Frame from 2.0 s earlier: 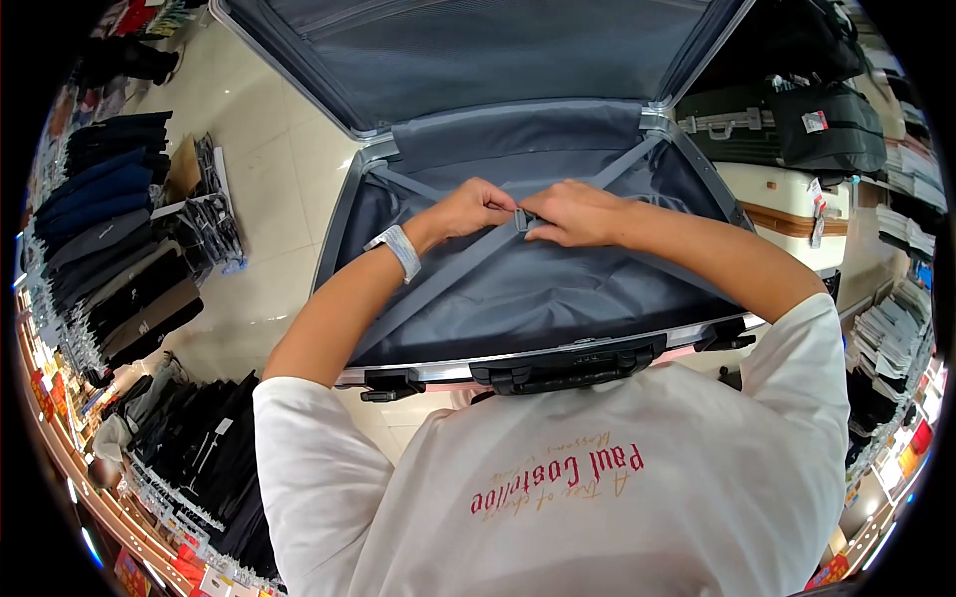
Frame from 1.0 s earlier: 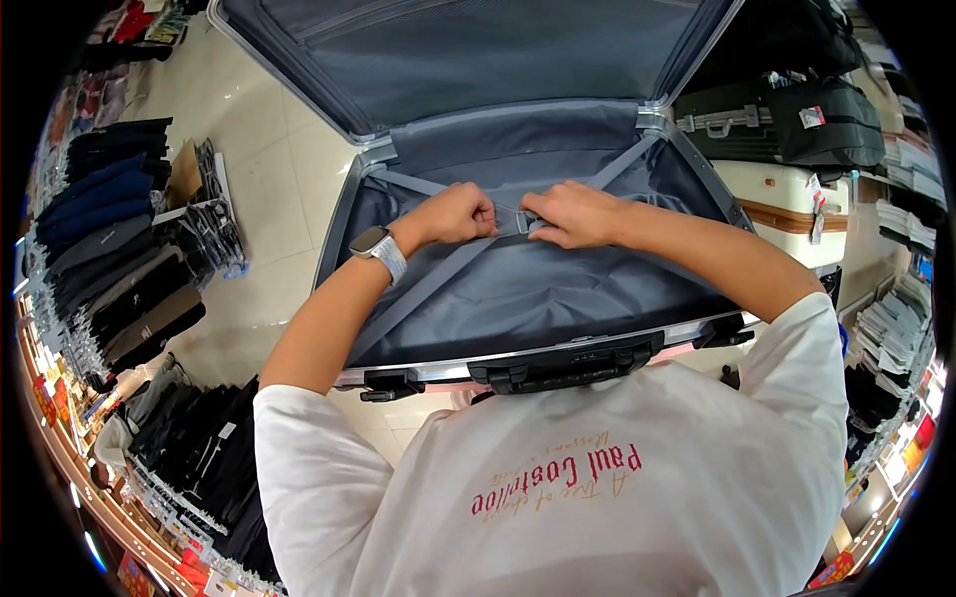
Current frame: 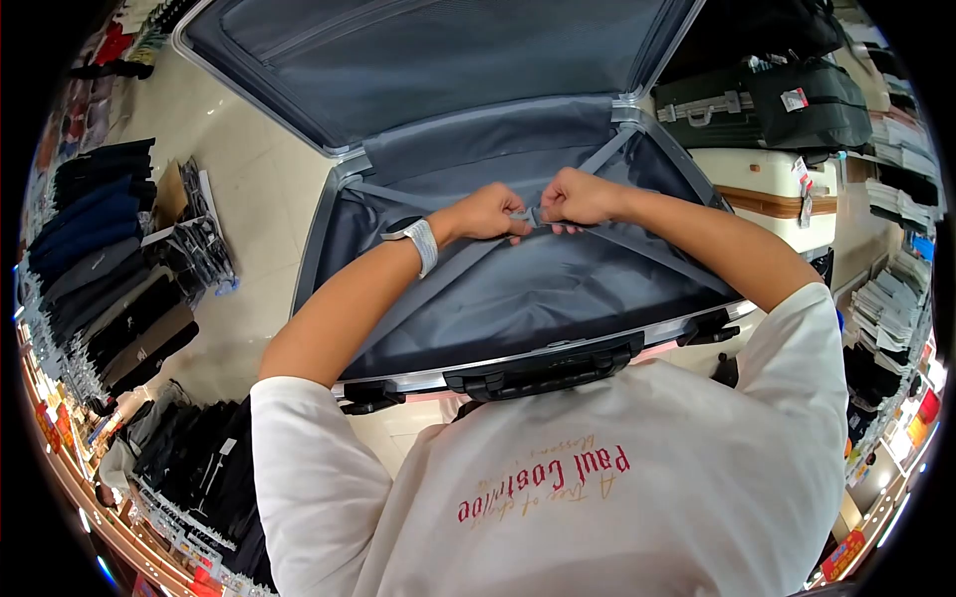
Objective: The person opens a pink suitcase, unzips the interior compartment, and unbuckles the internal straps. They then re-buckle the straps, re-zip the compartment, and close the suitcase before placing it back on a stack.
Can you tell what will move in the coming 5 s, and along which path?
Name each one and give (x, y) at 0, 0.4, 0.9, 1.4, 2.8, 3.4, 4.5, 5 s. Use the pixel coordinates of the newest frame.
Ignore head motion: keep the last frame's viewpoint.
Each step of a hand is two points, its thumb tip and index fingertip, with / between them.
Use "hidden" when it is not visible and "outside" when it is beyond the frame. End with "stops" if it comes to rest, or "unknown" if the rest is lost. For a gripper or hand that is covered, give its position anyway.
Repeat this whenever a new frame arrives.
pink hard-shell suitcase: (500, 187) (502, 187) (502, 184) (498, 186) (499, 172) (509, 136) (488, 128) (475, 174)
left hand: (532, 231)/(519, 237) (524, 231)/(517, 239) (530, 226)/(530, 229) (527, 221)/(526, 222) (517, 219)/(514, 215) (149, 78)/(152, 83) (146, 83)/(177, 81) (185, 224)/(196, 200)
right hand: (547, 219)/(555, 227) (554, 229)/(566, 237) (543, 218)/(553, 225) (540, 229)/(548, 236) (563, 208)/(570, 205) outside outside (801, 88)/(794, 104)

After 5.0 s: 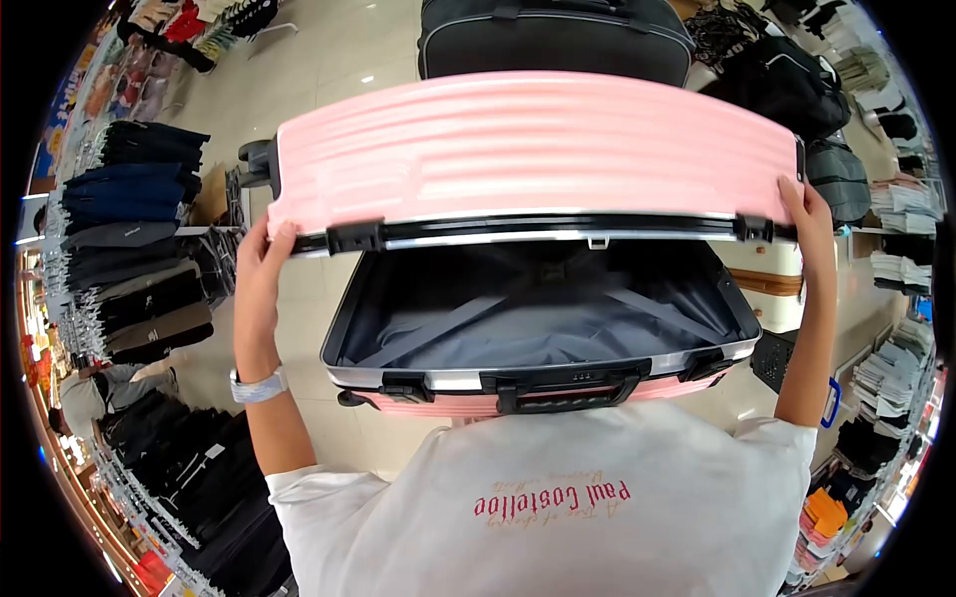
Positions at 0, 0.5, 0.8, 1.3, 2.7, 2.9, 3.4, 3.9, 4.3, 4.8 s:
pink hard-shell suitcase: (538, 239) (535, 293) (540, 304) (573, 266) (577, 260) (579, 257) (602, 248) (587, 253) stops
left hand: (291, 223)/(295, 207) (308, 319)/(303, 287) (294, 333)/(307, 297) (269, 287)/(280, 260) (309, 236)/(324, 235) (304, 231)/(321, 232) (300, 235)/(314, 233) (287, 248)/(302, 237) (298, 238)/(306, 234) (304, 236)/(312, 215)
right hand: (783, 180)/(780, 192) (773, 262)/(771, 265) (794, 279)/(775, 274) (782, 263)/(758, 240) (785, 226)/(770, 222) (785, 223)/(767, 221) (778, 232)/(788, 212) (762, 248)/(767, 222) (751, 255)/(761, 224) (750, 234)/(758, 217)

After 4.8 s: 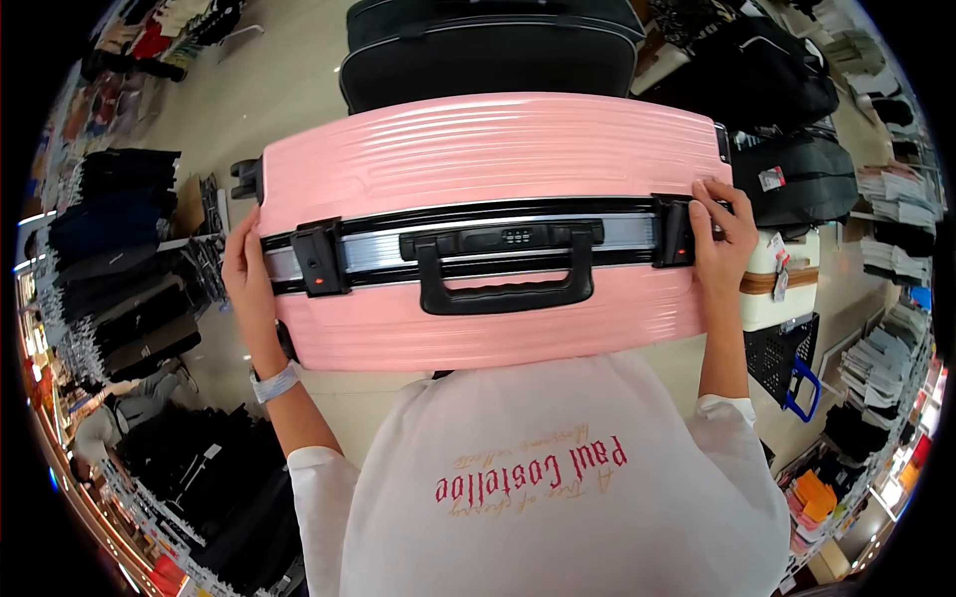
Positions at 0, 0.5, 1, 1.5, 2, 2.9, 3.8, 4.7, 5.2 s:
left hand: (250, 232)/(258, 213) (295, 227)/(268, 209) (318, 218)/(265, 183) (318, 217)/(254, 184) (307, 221)/(256, 191) (310, 224)/(256, 198) (559, 305)/(547, 275) (564, 319)/(549, 286) (536, 315)/(538, 300)
right hand: (692, 205)/(700, 186) (685, 198)/(698, 183) (685, 196)/(697, 183) (683, 195)/(697, 183) (699, 192)/(702, 189) (703, 191)/(706, 186) (692, 187)/(702, 184) (702, 248)/(704, 217) (699, 246)/(699, 230)

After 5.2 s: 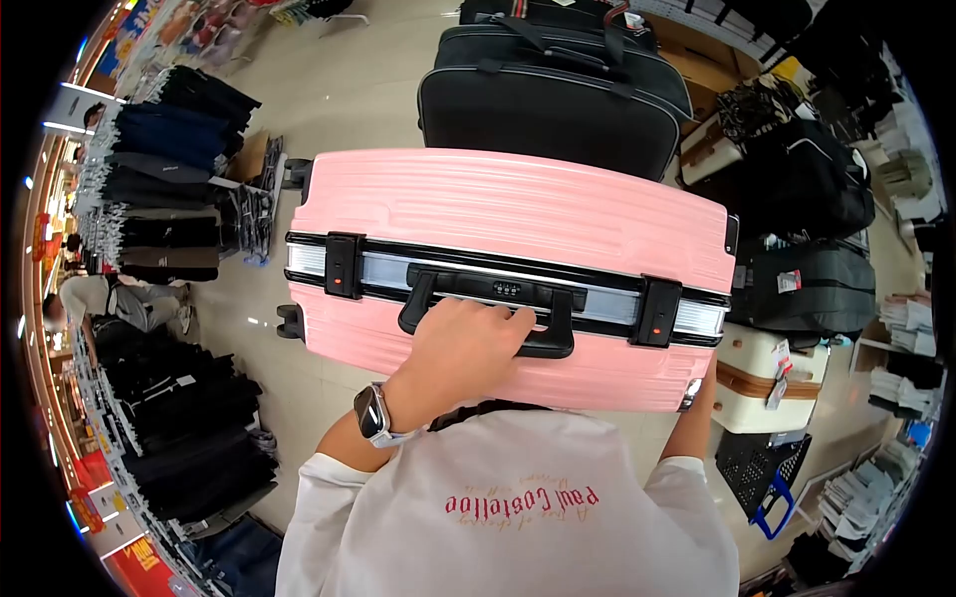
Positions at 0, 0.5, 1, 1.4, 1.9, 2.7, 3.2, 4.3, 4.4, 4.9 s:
pink hard-shell suitcase: (508, 278) (489, 331) (433, 400) (436, 438) (469, 479) (487, 429) (478, 400) (478, 369) stops
left hand: (505, 341)/(511, 329) (472, 416)/(473, 404) (375, 490)/(374, 481) (392, 519)/(390, 512) (431, 523)/(426, 515) (418, 391)/(418, 387) (407, 368)/(414, 368) (420, 356)/(414, 347) stops
right hand: (697, 334)/(703, 320) (675, 377)/(682, 363) (628, 448)/(639, 433) (617, 477)/(626, 463) (619, 512)/(624, 500) (515, 477)/(529, 477) (458, 425)/(478, 428) (442, 379)/(453, 382) (444, 379)/(455, 383) (451, 380)/(462, 385)

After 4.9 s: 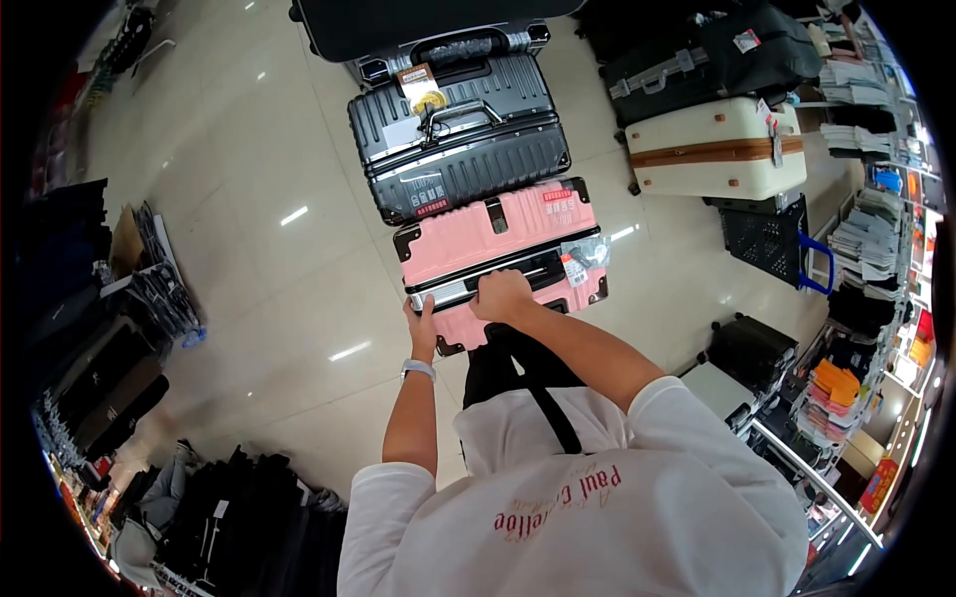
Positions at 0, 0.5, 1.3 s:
left hand: (428, 295)/(414, 294) (430, 293)/(419, 293) (559, 298)/(524, 286)
right hand: (480, 299)/(494, 298) (480, 303)/(493, 299) (643, 276)/(640, 274)

